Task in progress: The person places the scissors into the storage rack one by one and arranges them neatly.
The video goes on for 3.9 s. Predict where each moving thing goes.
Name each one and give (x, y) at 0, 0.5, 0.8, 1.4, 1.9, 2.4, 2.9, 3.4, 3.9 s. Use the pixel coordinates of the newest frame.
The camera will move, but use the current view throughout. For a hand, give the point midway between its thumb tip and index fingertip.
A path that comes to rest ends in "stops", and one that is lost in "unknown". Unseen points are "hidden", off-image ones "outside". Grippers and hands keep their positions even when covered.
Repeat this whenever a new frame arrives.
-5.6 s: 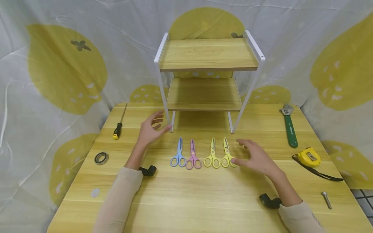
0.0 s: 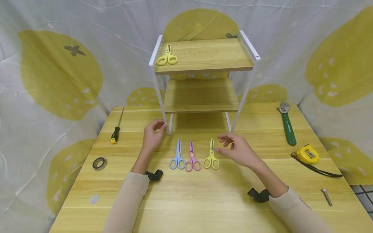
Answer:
yellow scissors: (212, 155) (212, 155) (212, 155) (211, 156) (213, 154) (213, 145) (215, 111) (207, 55) (189, 53)
right hand: (212, 145) (211, 159) (210, 163) (209, 164) (213, 159) (213, 151) (218, 119) (207, 61) (187, 53)

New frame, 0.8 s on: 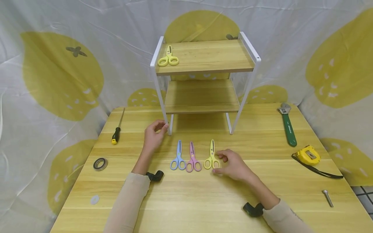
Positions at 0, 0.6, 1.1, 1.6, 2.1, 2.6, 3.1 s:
yellow scissors: (212, 156) (212, 156) (214, 154) (214, 146) (216, 112) (208, 56) (190, 54)
right hand: (210, 164) (210, 165) (213, 160) (214, 151) (219, 119) (208, 62) (188, 54)

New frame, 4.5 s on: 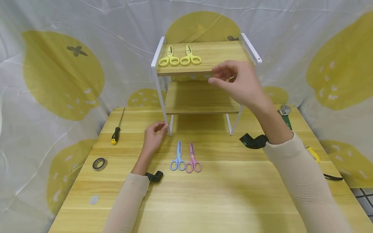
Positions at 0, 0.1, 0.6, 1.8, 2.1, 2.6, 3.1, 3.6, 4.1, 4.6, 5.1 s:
pink scissors: (193, 159) (193, 159) (193, 159) (193, 159) (193, 159) (194, 160) (199, 159) (211, 136) (231, 76) (223, 49) (213, 54)
right hand: (207, 76) (208, 86) (206, 131) (194, 165) (193, 167) (192, 168) (198, 163) (211, 144) (232, 87) (223, 53) (214, 52)

